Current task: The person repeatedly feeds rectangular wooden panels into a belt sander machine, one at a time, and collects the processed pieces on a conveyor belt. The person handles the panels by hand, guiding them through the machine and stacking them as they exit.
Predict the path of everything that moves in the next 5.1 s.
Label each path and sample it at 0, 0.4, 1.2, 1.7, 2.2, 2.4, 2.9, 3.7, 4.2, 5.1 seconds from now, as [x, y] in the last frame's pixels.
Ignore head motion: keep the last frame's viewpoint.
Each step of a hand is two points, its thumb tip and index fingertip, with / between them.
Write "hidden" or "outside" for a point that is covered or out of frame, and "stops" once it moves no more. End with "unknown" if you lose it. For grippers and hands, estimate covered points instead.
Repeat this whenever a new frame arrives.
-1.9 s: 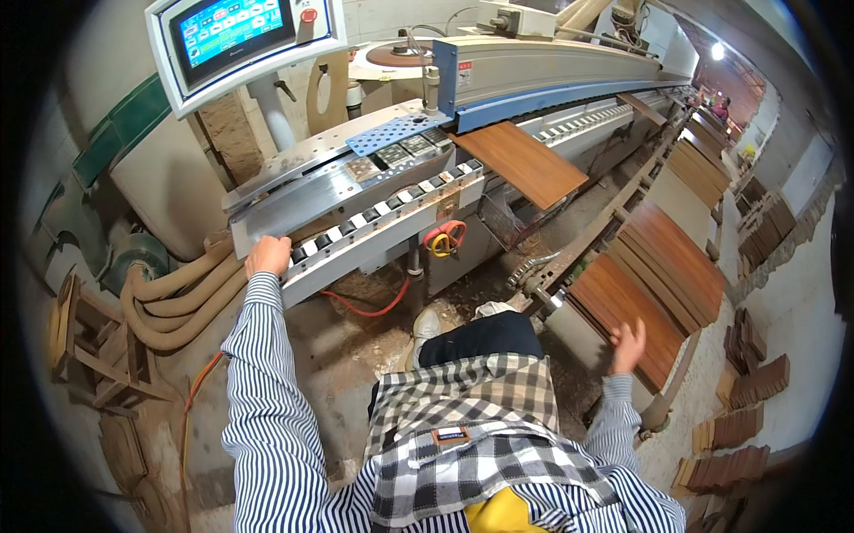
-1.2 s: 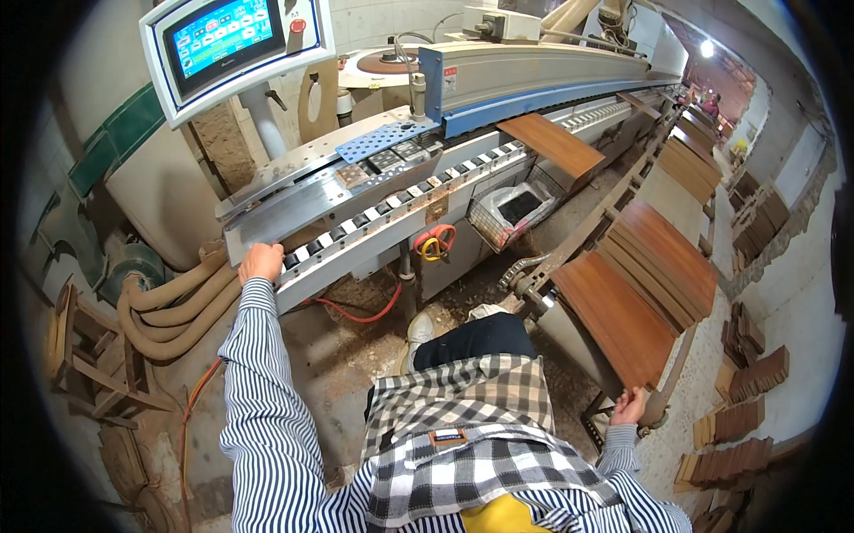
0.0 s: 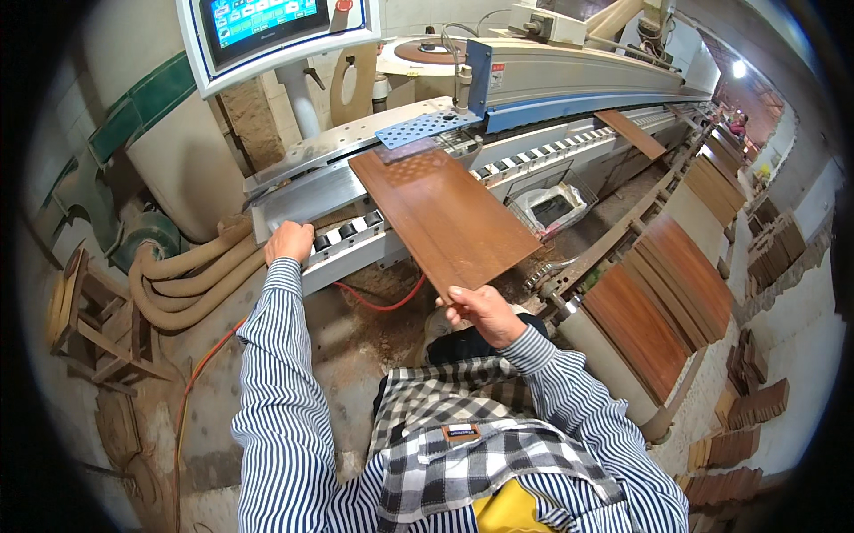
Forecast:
brown wooden panel: [444, 220] [434, 204] [483, 190] [655, 127] stops
brown wooden panel: [638, 329] [638, 329] [638, 329] [638, 329] [636, 328] [634, 325] [622, 330] [498, 232] [429, 211] [467, 197]
right hand: [455, 290]/[444, 302] [439, 274]/[430, 293] [495, 243]/[487, 261] [569, 244]/[554, 244] [664, 385]/[672, 387] [661, 387]/[669, 388] [618, 393]/[615, 395] [540, 311]/[536, 298] [437, 279]/[426, 296] [478, 254]/[471, 274]

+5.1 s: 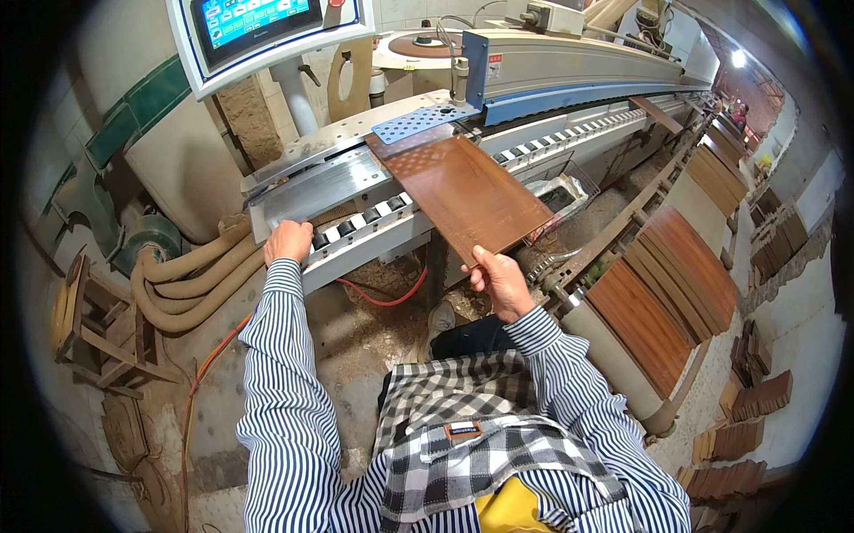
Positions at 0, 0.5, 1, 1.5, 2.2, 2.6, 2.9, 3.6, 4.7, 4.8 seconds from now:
brown wooden panel: [460, 196] [530, 175] [639, 127] stops
brown wooden panel: [642, 325] [642, 325] [640, 321] [636, 320] [628, 313] [533, 234] [438, 218] [420, 206] [648, 118] [648, 118]
right hand: [479, 248]/[472, 269] [549, 214]/[539, 231] [664, 376]/[671, 380] [650, 389]/[653, 388] [621, 400]/[621, 396] [569, 338]/[570, 324] [467, 286]/[451, 296] [433, 268]/[424, 282] [613, 318]/[616, 311] [635, 347]/[643, 341]

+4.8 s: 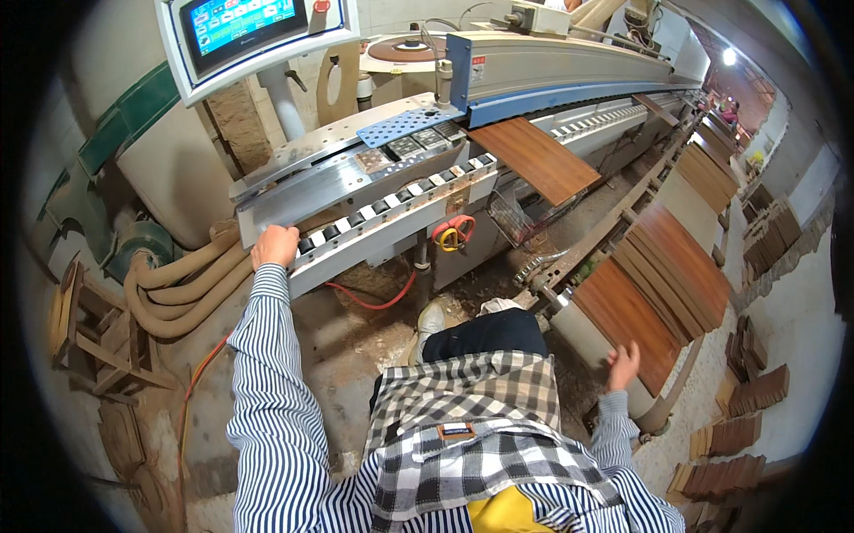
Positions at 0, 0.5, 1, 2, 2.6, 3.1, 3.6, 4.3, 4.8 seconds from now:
brown wooden panel: [628, 322] [629, 322] [614, 319] [408, 220] [393, 218] [431, 194] [505, 171] [581, 142] [581, 142]
right hand: [624, 346]/[633, 339] [648, 381]/[644, 375] [600, 385]/[602, 375] [451, 285]/[446, 305] [415, 283]/[411, 306] [479, 245]/[473, 265] [551, 225]/[540, 233] [651, 381]/[660, 385] [633, 381]/[629, 381]

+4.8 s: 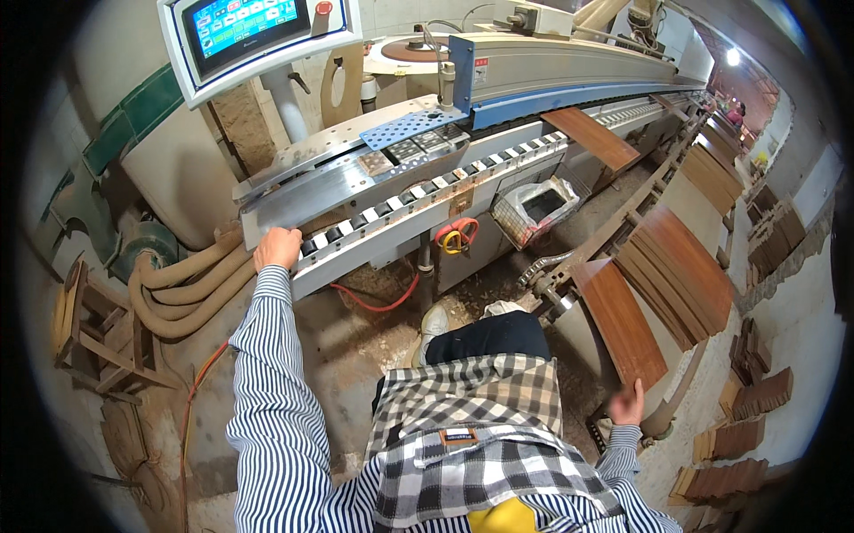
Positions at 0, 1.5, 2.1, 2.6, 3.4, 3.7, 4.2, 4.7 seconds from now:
brown wooden panel: [621, 322] [397, 215] [467, 192] [560, 183] [673, 104] stops
brown wooden panel: hidden [687, 261] [687, 261] [687, 261] [687, 261] [677, 271] [673, 271] [671, 276]
left hand: [294, 236]/[289, 244] [295, 235]/[289, 243] [294, 236]/[289, 246] [287, 234]/[278, 243] [428, 266]/[436, 253] [557, 285]/[559, 267] [604, 282]/[598, 256] [596, 282]/[598, 264]
right hand: [639, 384]/[635, 384] [421, 291]/[409, 295] [455, 270]/[444, 278] [514, 230]/[501, 250] [689, 369]/[681, 366] [706, 350]/[704, 347] [710, 339]/[707, 335] [706, 357]/[703, 352]

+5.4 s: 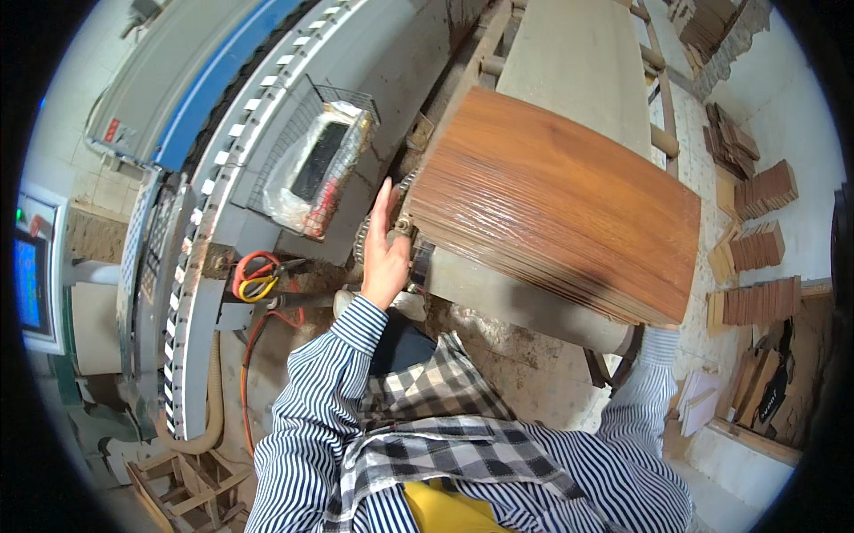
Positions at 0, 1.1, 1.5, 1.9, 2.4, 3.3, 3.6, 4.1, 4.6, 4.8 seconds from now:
stack of wooden panels: [554, 207] [549, 234] stops
brown wooden panel: [558, 197] [250, 380] [143, 421] [130, 419] [124, 373] [52, 377] stops
brown wooden panel: hidden [542, 271] [542, 271] [542, 271] [542, 271] [571, 215] [559, 226] [473, 323] [167, 439] [137, 465]
left hand: [407, 242]/[402, 190] [161, 346]/[157, 331] [151, 366]/[150, 361] [143, 360]/[145, 363] stops
right hand: [687, 278]/[677, 259] [473, 363]/[467, 328] [245, 387]/[244, 374] [242, 385]/[242, 376] [261, 301]/[273, 313] [661, 291]/[671, 283] [645, 297]/[641, 299] [539, 331]/[541, 299] [355, 385]/[348, 341] [274, 388]/[272, 357]

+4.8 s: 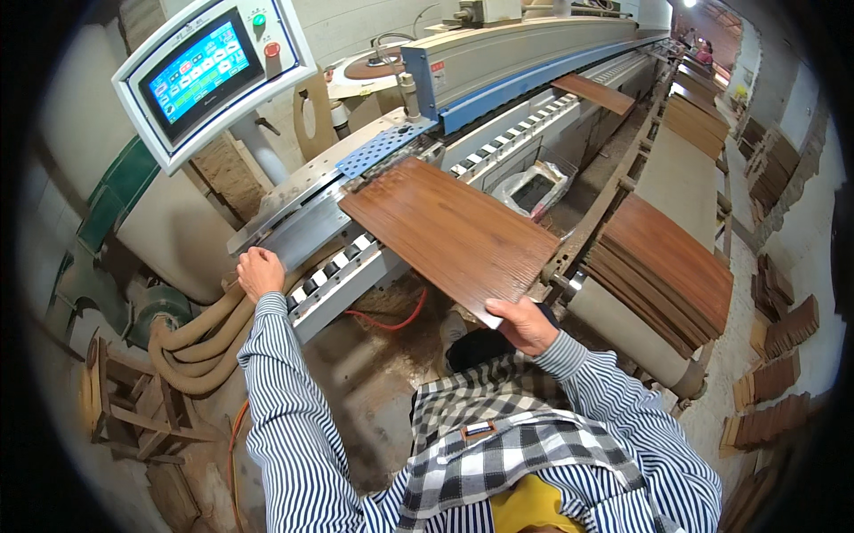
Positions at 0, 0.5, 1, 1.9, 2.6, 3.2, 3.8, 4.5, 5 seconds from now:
brown wooden panel: [451, 236] [399, 225] [432, 212] [629, 111] stops
brown wooden panel: [670, 260] [670, 260] [670, 260] [670, 260] [664, 253] [652, 264] [458, 244] [405, 234] [416, 224]
left hand: [264, 253]/[261, 255] [265, 253]/[262, 256] [277, 256]/[272, 259] [299, 270]/[298, 270] [301, 265]/[299, 269] [303, 264]/[301, 269] [296, 271]/[291, 276] [297, 273]/[295, 284] [297, 274]/[298, 283]
right hand: [491, 305]/[482, 290] [429, 312]/[415, 306] [447, 290]/[440, 297] [616, 273]/[619, 257] [695, 330]/[697, 327] [640, 327]/[635, 317] [502, 317]/[491, 302] [424, 315]/[411, 316] [439, 299]/[430, 310]

